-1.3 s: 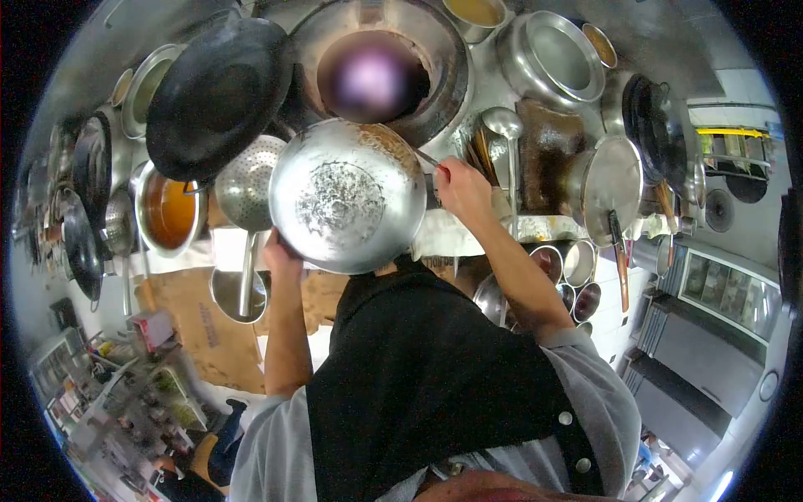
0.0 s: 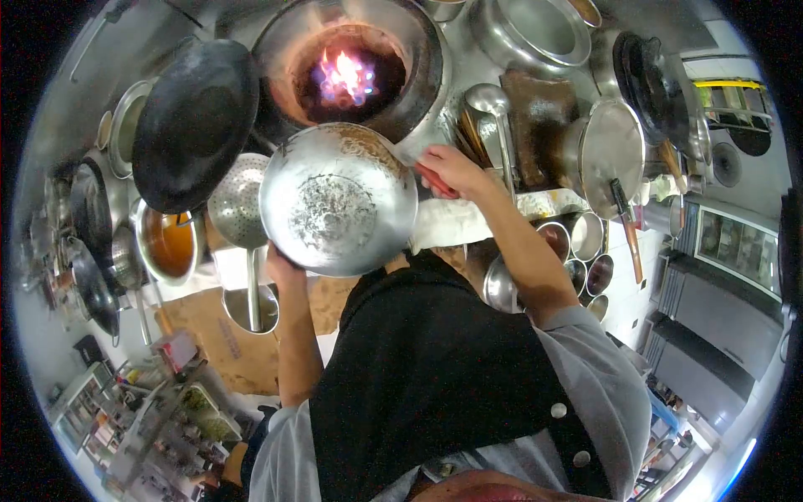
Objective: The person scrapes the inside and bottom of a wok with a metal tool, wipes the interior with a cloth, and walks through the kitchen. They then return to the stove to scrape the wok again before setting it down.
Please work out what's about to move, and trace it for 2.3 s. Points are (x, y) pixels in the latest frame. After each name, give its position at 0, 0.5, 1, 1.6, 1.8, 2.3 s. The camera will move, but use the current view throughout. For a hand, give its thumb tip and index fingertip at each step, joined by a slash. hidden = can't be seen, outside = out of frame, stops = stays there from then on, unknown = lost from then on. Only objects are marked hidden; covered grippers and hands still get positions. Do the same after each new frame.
red-handled metal scraper: (420, 169) (422, 171) (415, 167) (401, 152) (413, 159) (401, 164)
right hand: (422, 158)/(420, 168) (420, 163)/(422, 175) (421, 161)/(422, 171) (409, 154)/(410, 157) (413, 156)/(414, 162) (400, 154)/(406, 163)

